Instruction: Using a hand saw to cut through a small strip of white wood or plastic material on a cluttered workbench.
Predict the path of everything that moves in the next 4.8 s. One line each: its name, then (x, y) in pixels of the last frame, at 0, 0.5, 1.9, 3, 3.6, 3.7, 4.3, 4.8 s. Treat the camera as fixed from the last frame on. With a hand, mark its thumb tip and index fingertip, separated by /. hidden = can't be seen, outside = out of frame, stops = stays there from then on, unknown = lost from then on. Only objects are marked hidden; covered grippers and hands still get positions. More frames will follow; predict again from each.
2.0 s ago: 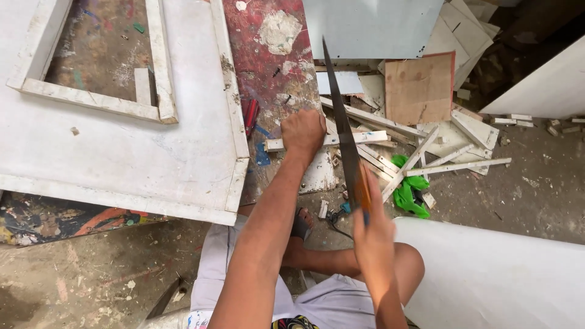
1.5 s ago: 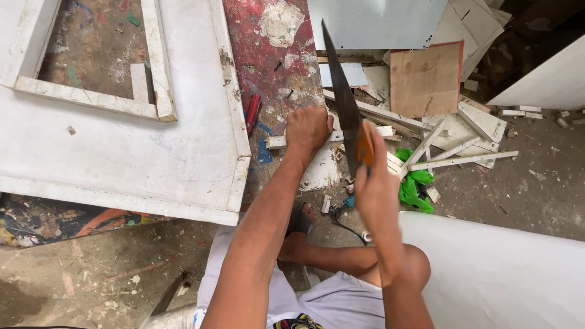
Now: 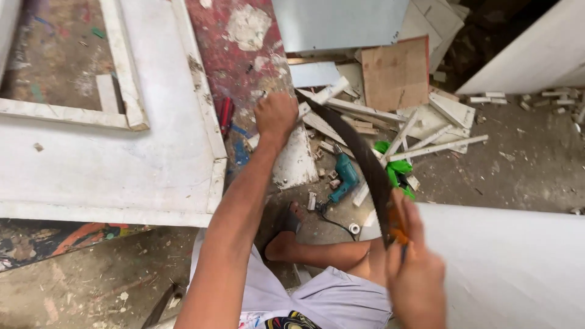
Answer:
hand saw with orange handle: (373, 174) (379, 252) (346, 219) (318, 115) (346, 229) (350, 233) (332, 137) (333, 174)
short white wooden strip: (299, 111) (309, 138) (311, 145) (310, 146) (313, 147) (313, 148) (314, 151) (313, 156)
left hand: (285, 112)/(288, 128) (300, 118)/(296, 132) (297, 125)/(299, 140) (309, 134)/(304, 138) (300, 123)/(299, 140) (301, 124)/(299, 140) (309, 138)/(300, 137) (305, 147)/(297, 146)
right hand: (399, 258)/(409, 218) outside/(418, 290) (365, 280)/(374, 237) (334, 146)/(334, 112) (367, 297)/(372, 251) (372, 302)/(378, 257) (336, 191)/(345, 158) (336, 242)/(352, 214)

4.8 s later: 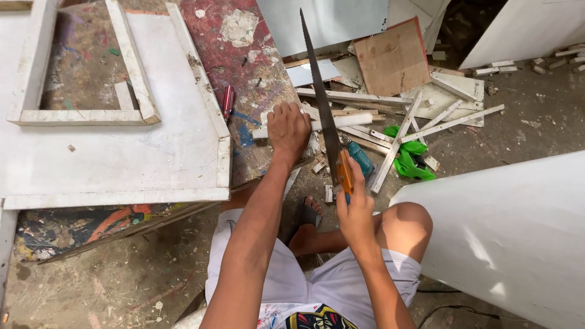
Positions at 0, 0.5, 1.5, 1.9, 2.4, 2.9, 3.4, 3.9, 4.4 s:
hand saw with orange handle: (327, 123) (335, 153) (371, 151) (344, 149) (340, 149) (331, 134) (320, 111) (331, 128) (359, 191)
left hand: (304, 117)/(296, 119) (301, 111)/(297, 122) (308, 117)/(303, 120) (306, 120)/(303, 129) stops
right hand: (343, 191)/(352, 158) (355, 222)/(363, 191) (397, 225)/(414, 184) (366, 207)/(373, 169) (362, 206)/(368, 170) (353, 192)/(358, 157) (342, 160)/(343, 123) (359, 186)/(357, 146) (395, 262)/(394, 219)

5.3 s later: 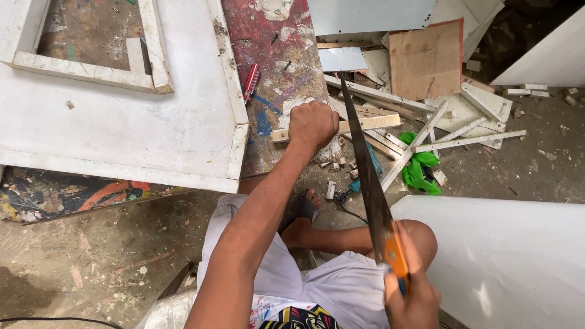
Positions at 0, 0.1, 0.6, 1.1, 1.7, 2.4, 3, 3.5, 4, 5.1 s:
hand saw with orange handle: (373, 196) (377, 211) (352, 102) (353, 104) (354, 107) (348, 103) (394, 182) (376, 208) hidden (376, 228)
short white wooden strip: (337, 127) (337, 129) (337, 129) (336, 129) (338, 129) (338, 127) (337, 116) (340, 126) (337, 127) (340, 139)
left hand: (332, 116)/(321, 121) (332, 118)/(321, 122) (332, 120)/(321, 123) (328, 114)/(323, 129) (331, 110)/(324, 129) (332, 118)/(322, 123) (324, 105)/(324, 121) (329, 109)/(322, 123) (330, 113)/(324, 122) (336, 127)/(325, 127)
right hand: (389, 265)/(400, 222) (397, 281)/(410, 239) (366, 158)/(373, 112) unknown

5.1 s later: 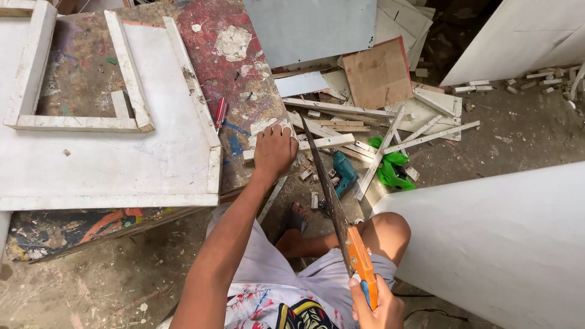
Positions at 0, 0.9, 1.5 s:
hand saw with orange handle: (335, 215) (329, 182) (324, 161)
short white wooden strip: (300, 147) (298, 154) (276, 151)
left hand: (294, 138)/(286, 139) (281, 129)/(283, 147) (283, 124)/(284, 144)

